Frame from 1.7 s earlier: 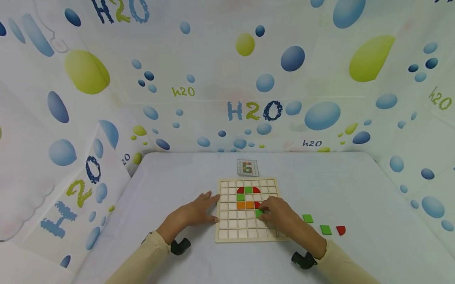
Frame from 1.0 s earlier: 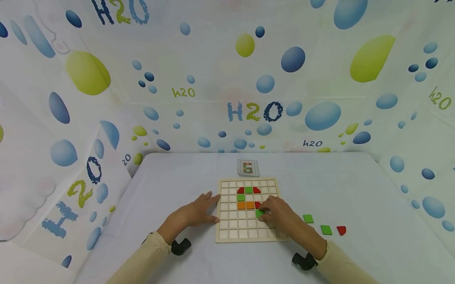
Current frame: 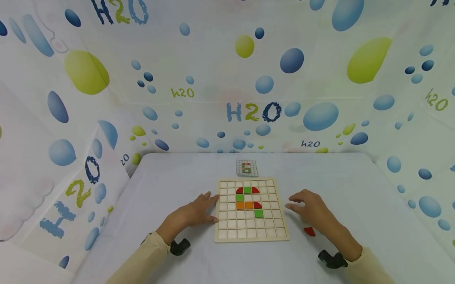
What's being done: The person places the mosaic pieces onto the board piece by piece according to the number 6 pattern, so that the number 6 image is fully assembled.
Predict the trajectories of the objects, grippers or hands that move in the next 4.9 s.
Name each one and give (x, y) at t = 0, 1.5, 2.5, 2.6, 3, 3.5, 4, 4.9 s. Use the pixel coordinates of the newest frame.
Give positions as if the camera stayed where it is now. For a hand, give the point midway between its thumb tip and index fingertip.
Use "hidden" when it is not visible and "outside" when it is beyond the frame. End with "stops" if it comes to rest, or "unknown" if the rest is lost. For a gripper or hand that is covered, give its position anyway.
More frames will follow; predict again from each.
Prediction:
red quarter-circle mosaic tile: hidden (339, 230) (339, 229) (339, 229) (339, 228) (330, 219) (308, 211) (267, 215)
right hand: (283, 205) (333, 229) (332, 231) (333, 231) (333, 230) (323, 221) (301, 213) (259, 217)

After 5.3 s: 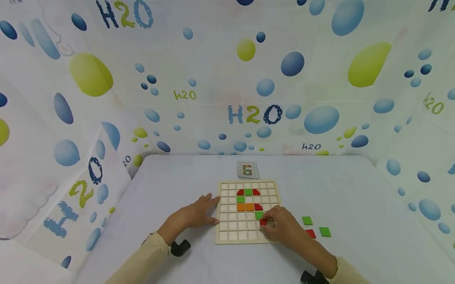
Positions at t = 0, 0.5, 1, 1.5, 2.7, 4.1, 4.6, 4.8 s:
right hand: (255, 225) (254, 228) (254, 227) (253, 227) (258, 222) (315, 221) (317, 231) (317, 231)

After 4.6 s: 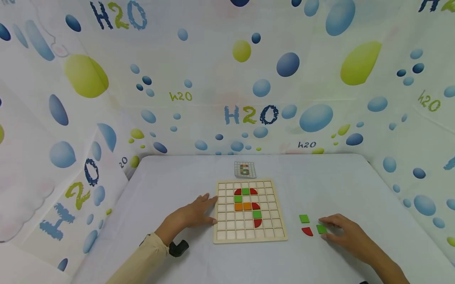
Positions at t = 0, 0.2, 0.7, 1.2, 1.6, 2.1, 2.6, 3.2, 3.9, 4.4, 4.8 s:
green square mosaic tile: (321, 230) (322, 229) (321, 229) (321, 229) (320, 229) (315, 222) (301, 214) (280, 214) (259, 217) (251, 223) (249, 224)
right hand: (314, 229) (314, 229) (316, 230) (316, 230) (317, 230) (311, 223) (297, 215) (276, 214) (255, 219) (247, 225) (244, 226)

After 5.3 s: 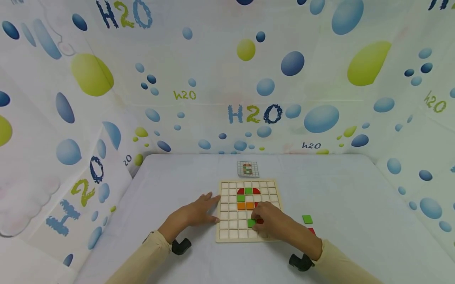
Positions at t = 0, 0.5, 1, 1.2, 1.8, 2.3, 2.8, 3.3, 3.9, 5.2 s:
red quarter-circle mosaic tile: (311, 230) (311, 230) (311, 230) (311, 230) (311, 230) (311, 230) (310, 232) (309, 231) (309, 231) (268, 211)
right hand: (246, 226) (244, 226) (246, 223) (255, 216) (297, 210) (301, 226) (301, 232) (303, 233) (302, 233) (261, 213)

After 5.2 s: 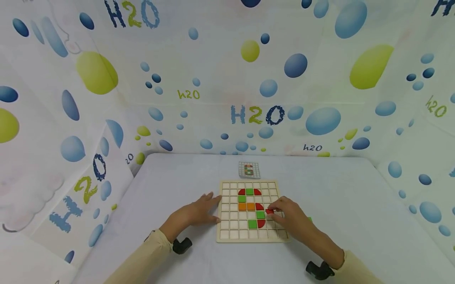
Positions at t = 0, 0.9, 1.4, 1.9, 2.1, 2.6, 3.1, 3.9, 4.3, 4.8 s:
red quarter-circle mosaic tile: (269, 211) (243, 221) stops
right hand: (262, 214) (236, 225) (236, 227) (236, 228) (236, 228) (236, 227) (236, 226) (238, 225) (252, 214) (284, 202)

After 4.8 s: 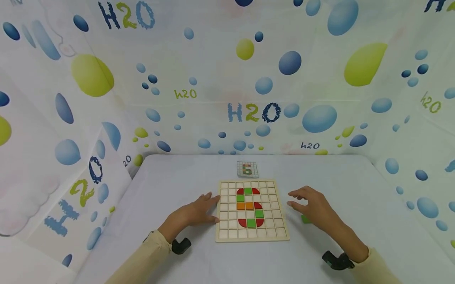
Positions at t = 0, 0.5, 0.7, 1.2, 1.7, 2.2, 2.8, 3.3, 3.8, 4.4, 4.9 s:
green square mosaic tile: (306, 219) (306, 219) (306, 219) (307, 219) (307, 218) (306, 218) (304, 217) (296, 207) (276, 205) (251, 211) (243, 214)
right hand: (283, 200) (301, 208) (302, 214) (301, 218) (301, 218) (300, 218) (299, 218) (292, 208) (271, 206) (245, 213) (238, 216)

